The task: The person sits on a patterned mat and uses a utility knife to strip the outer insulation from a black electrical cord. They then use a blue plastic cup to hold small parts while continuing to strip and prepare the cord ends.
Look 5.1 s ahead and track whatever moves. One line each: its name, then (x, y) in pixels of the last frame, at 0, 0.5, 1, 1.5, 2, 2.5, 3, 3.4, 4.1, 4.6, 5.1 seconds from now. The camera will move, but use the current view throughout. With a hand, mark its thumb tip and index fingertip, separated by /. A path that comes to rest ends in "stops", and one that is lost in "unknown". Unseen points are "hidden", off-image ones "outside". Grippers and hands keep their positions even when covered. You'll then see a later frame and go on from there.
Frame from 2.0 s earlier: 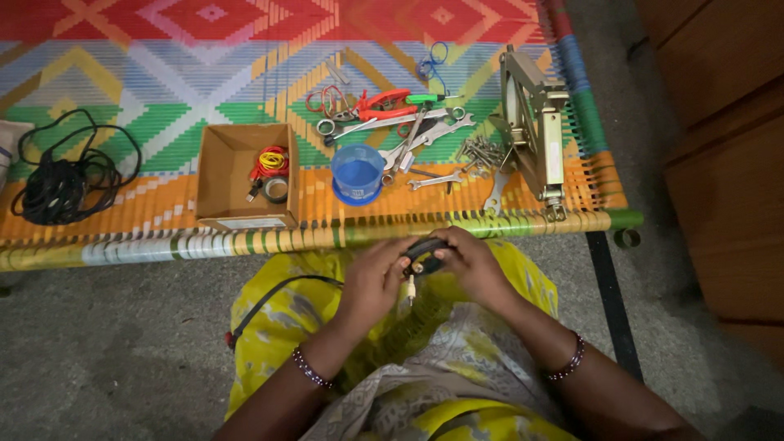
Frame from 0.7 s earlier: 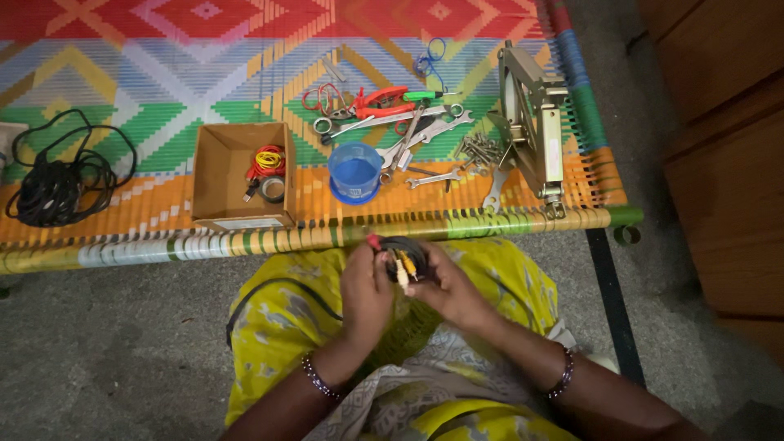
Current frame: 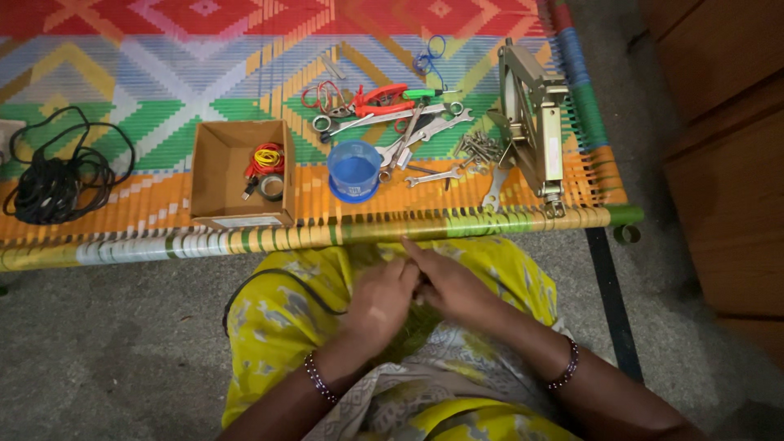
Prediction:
black AV cable with red, yellow and white plugs: (419, 282) (419, 275) (421, 255) (419, 251) (420, 261) (412, 267) (421, 264) (434, 261) (411, 253) (418, 260) (412, 268)
left hand: (406, 287)/(408, 275) (411, 266)/(406, 261) (422, 269)/(420, 264) (409, 260)/(413, 248) (408, 271)/(400, 250) (413, 274)/(395, 265) (414, 269)/(404, 255) (419, 275)/(417, 233) (395, 256)/(397, 244) (409, 270)/(412, 255) (408, 270)/(397, 255)
right hand: (425, 291)/(407, 236) (423, 274)/(405, 246) (442, 246)/(427, 225) (436, 251)/(425, 223) (430, 268)/(421, 250) (418, 282)/(418, 264) (424, 269)/(419, 249) (438, 262)/(435, 250) (433, 255)/(425, 243) (426, 263)/(419, 228) (427, 276)/(413, 249)

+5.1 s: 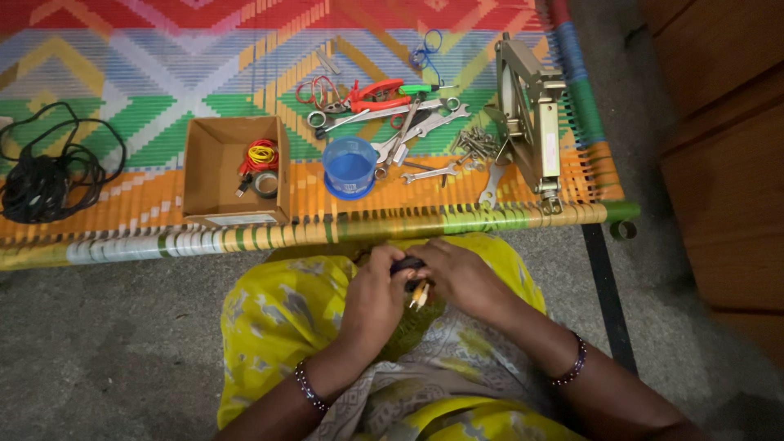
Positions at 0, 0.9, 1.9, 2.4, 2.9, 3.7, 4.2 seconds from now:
black AV cable with red, yellow and white plugs: (409, 268) (410, 256) (431, 247) (414, 256) (403, 267) (414, 271) (406, 265)
left hand: (405, 270)/(395, 255) (393, 255)/(401, 250) (411, 267)/(415, 246) (400, 264)/(406, 256) (396, 265)/(397, 261) (405, 269)/(412, 266) (405, 273)/(404, 270)
right hand: (424, 276)/(410, 249) (420, 258)/(417, 238) (449, 240)/(440, 228) (425, 254)/(417, 245) (423, 271)/(409, 233) (431, 262)/(413, 238) (432, 266)/(415, 244)

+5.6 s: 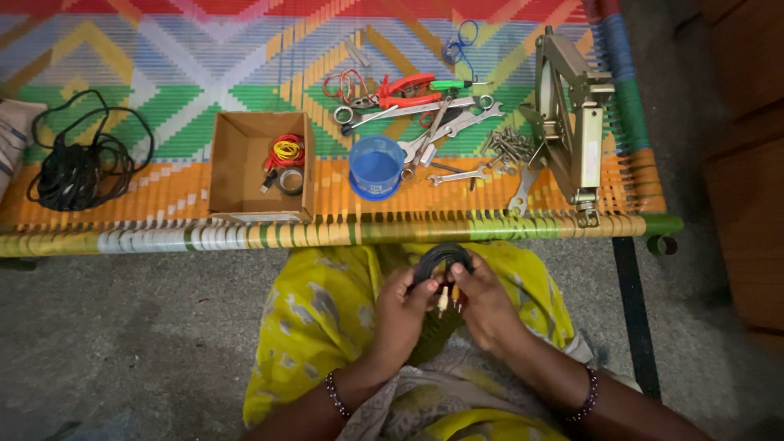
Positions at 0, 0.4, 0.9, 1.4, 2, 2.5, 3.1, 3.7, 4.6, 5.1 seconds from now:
black AV cable with red, yellow and white plugs: (442, 268) (438, 273) (439, 273) (446, 264) (440, 268) (445, 276) (439, 265) (420, 265) (435, 288) (426, 259)
left hand: (431, 282)/(435, 281) (425, 280)/(425, 274) (425, 274)/(420, 256) (435, 280)/(434, 264) (423, 275)/(430, 269) (422, 275)/(433, 255) (439, 285)/(431, 252) (414, 278)/(412, 254) (429, 287)/(422, 234) (408, 264)/(403, 226)
right hand: (454, 264)/(448, 261) (446, 279)/(447, 232) (451, 273)/(445, 256) (461, 260)/(459, 248) (449, 271)/(453, 233) (459, 273)/(444, 245) (452, 265)/(447, 241) (435, 285)/(437, 242) (448, 282)/(433, 254) (442, 276)/(431, 251)

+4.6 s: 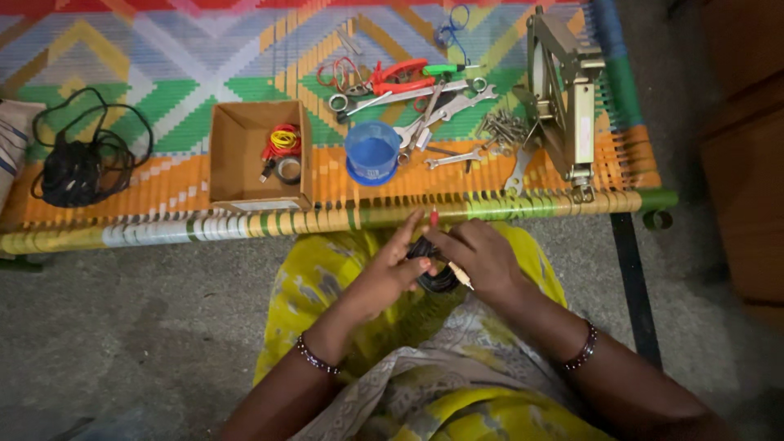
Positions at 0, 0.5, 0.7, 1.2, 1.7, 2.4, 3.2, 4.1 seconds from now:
black AV cable with red, yellow and white plugs: (432, 265) (423, 237) (425, 238) (423, 242) (431, 264) (409, 228) (424, 244) (434, 241)
left hand: (427, 263)/(419, 213) (406, 243)/(400, 206) (410, 242)/(411, 212) (416, 248)/(408, 206) (425, 265)/(423, 225) (403, 244)/(392, 198) (411, 248)/(417, 221) (408, 250)/(405, 218)
right hand: (445, 258)/(430, 231) (439, 253)/(429, 230) (444, 253)/(434, 221) (438, 257)/(440, 231) (446, 252)/(444, 241) (475, 242)/(454, 227) (442, 249)/(446, 237) (459, 239)/(461, 232)

